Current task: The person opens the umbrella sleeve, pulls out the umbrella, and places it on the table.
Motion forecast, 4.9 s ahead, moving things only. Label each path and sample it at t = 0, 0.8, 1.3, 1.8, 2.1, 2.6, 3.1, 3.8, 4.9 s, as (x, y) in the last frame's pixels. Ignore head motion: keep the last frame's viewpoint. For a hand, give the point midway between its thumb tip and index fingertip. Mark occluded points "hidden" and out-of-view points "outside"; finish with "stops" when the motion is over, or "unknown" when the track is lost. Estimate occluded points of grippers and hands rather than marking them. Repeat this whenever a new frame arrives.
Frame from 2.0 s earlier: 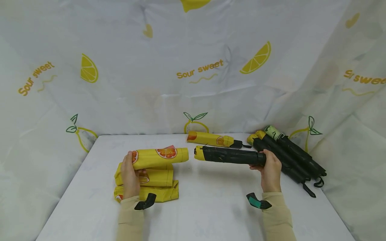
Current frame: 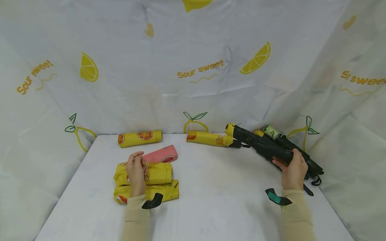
black umbrella with yellow tip: (262, 143) (286, 146) (287, 148) (290, 151) (290, 152) (288, 153) (292, 153) stops
left hand: (145, 154) (154, 160) (156, 168) (156, 173) (156, 173) (157, 163) (180, 132) (187, 129) (200, 140)
right hand: (298, 147) (320, 155) (317, 157) (316, 162) (316, 163) (315, 163) (274, 135) (245, 137) (237, 143)

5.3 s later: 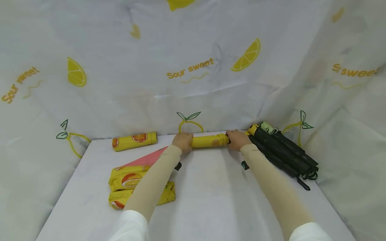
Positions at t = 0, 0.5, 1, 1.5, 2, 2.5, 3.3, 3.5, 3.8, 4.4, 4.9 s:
yellow sleeve with citrus print: (206, 141) (206, 149) (204, 159) (202, 166) (204, 168) (206, 168) (207, 169) (207, 169) (208, 169) (207, 166) (206, 166)
black umbrella with patterned yellow tip: (229, 139) (231, 147) (230, 156) hidden hidden hidden (240, 165) (241, 166) (243, 166) (247, 165) (246, 165)
left hand: (196, 143) (193, 153) (190, 163) (188, 169) (192, 172) (191, 171) (191, 170) (192, 168) (193, 170) (184, 164) (191, 164)
right hand: (233, 141) (235, 152) (233, 163) (234, 171) (237, 172) (240, 172) (240, 172) (242, 172) (243, 172) (248, 171) (249, 171)

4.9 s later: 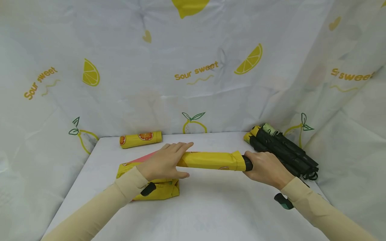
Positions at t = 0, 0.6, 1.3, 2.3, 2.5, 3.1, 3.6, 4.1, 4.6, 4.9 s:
yellow sleeve with citrus print: (210, 161) (205, 163) (200, 164) (192, 164) (190, 164) (185, 163) (182, 163) (175, 160) (168, 157) (162, 158)
black umbrella with patterned yellow tip: (248, 163) (241, 163) (240, 164) (234, 162) (232, 162) (229, 162) (229, 162) (224, 160) (226, 157) (228, 155)
left hand: (196, 160) (205, 166) (201, 167) (192, 167) (191, 167) (185, 165) (182, 165) (174, 162) (165, 161) (161, 162)
right hand: (251, 168) (245, 168) (248, 168) (249, 165) (249, 165) (250, 164) (254, 165) (249, 162) (251, 160) (256, 161)

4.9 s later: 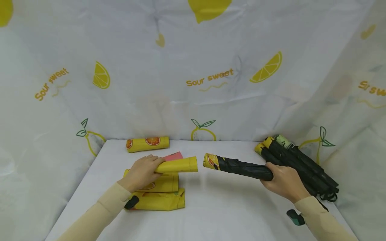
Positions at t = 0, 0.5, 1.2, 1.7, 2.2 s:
yellow sleeve with citrus print: (169, 166) (161, 171) (158, 175) stops
black umbrella with patterned yellow tip: (239, 167) (253, 168) (267, 166) (275, 167) (277, 169)
left hand: (167, 170) (159, 175) (155, 179) (153, 170) (140, 164)
right hand: (270, 177) (281, 180) (294, 184) (298, 187) (296, 187)

